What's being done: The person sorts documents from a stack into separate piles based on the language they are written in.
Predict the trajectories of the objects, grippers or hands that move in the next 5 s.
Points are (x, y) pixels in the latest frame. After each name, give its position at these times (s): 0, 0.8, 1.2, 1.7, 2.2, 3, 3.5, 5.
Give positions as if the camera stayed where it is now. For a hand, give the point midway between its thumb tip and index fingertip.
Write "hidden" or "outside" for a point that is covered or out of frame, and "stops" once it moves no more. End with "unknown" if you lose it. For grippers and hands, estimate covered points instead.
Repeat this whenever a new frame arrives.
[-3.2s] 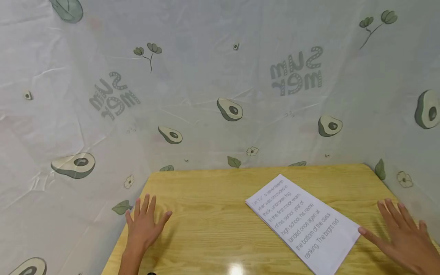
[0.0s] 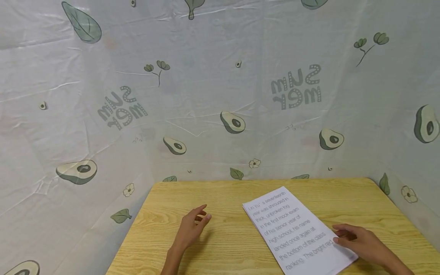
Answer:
white sheet with English text: (297, 231) (276, 225) (269, 223) (262, 219) (256, 216) stops
stack of printed papers: (297, 232) (276, 227) (269, 224) (262, 220) (256, 218) stops
left hand: (213, 210) (218, 210) (222, 210) (230, 212) (235, 212) (232, 208) (233, 206) (238, 209)
right hand: (335, 232) (317, 234) (309, 233) (298, 233) (291, 231) (288, 219) (286, 212) (284, 212)

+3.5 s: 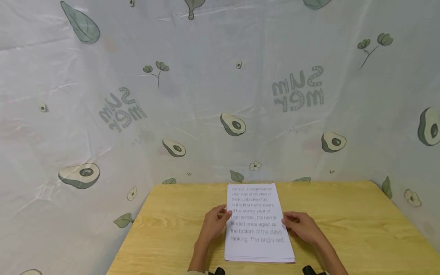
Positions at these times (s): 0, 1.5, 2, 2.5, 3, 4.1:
white sheet with English text: (256, 219) (257, 218) (256, 207) (257, 206) (270, 208) (311, 216)
left hand: (233, 209) (238, 212) (232, 209) (233, 208) (244, 209) (282, 214)
right hand: (287, 216) (285, 216) (287, 211) (288, 210) (301, 210) (344, 219)

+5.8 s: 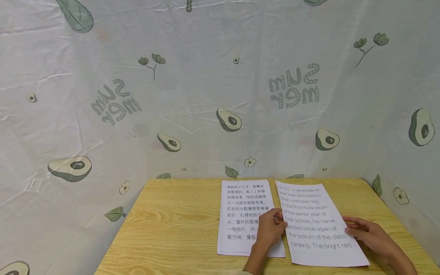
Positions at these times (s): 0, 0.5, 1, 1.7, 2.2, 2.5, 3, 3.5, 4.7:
left hand: (289, 216) (280, 210) (256, 210) (225, 208) (226, 210) (226, 212) (227, 214) (228, 211) (225, 211)
right hand: (348, 223) (347, 220) (321, 217) (283, 210) (282, 213) stops

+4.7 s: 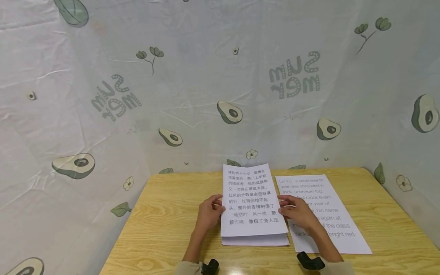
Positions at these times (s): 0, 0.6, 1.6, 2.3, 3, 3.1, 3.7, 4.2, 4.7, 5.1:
white sheet with Chinese text: (250, 199) (233, 202) (203, 205) (194, 208) stops
left hand: (228, 203) (211, 205) (181, 209) (173, 211) (173, 211) (172, 211) (185, 205) (208, 203) (227, 199) (231, 199)
right hand: (282, 204) (264, 206) (233, 211) (222, 212) (224, 212) (225, 211) (235, 210) (258, 208) (278, 204) (284, 204)

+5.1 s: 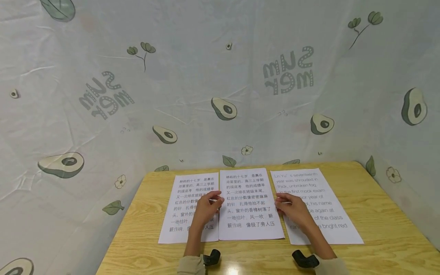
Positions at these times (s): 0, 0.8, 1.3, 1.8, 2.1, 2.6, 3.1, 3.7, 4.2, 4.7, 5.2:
white sheet with Chinese text: (247, 202) (247, 202) (247, 201) (247, 201) (247, 200) (248, 201) (249, 202) (248, 195) (247, 195) (239, 197) (221, 201)
left hand: (227, 196) (225, 199) (226, 200) (226, 199) (226, 200) (228, 197) (230, 197) (225, 194) (224, 193) (217, 196) (199, 199)
right hand: (280, 199) (279, 202) (278, 202) (278, 202) (278, 202) (275, 200) (276, 199) (279, 196) (278, 195) (269, 196) (251, 200)

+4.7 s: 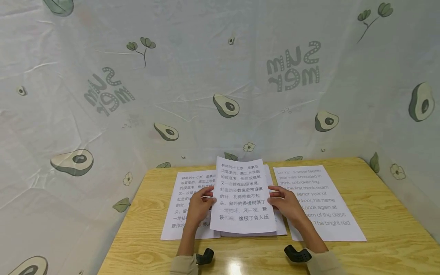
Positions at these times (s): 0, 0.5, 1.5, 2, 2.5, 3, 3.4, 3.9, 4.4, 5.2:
white sheet with Chinese text: (241, 195) (224, 198) (198, 202) (193, 203) stops
left hand: (219, 193) (202, 197) (176, 204) (171, 204) (172, 203) (170, 201) (182, 198) (206, 195) (224, 194) (228, 193)
right hand: (272, 193) (254, 197) (227, 200) (222, 202) (222, 201) (229, 200) (241, 198) (259, 197) (273, 195) (282, 197)

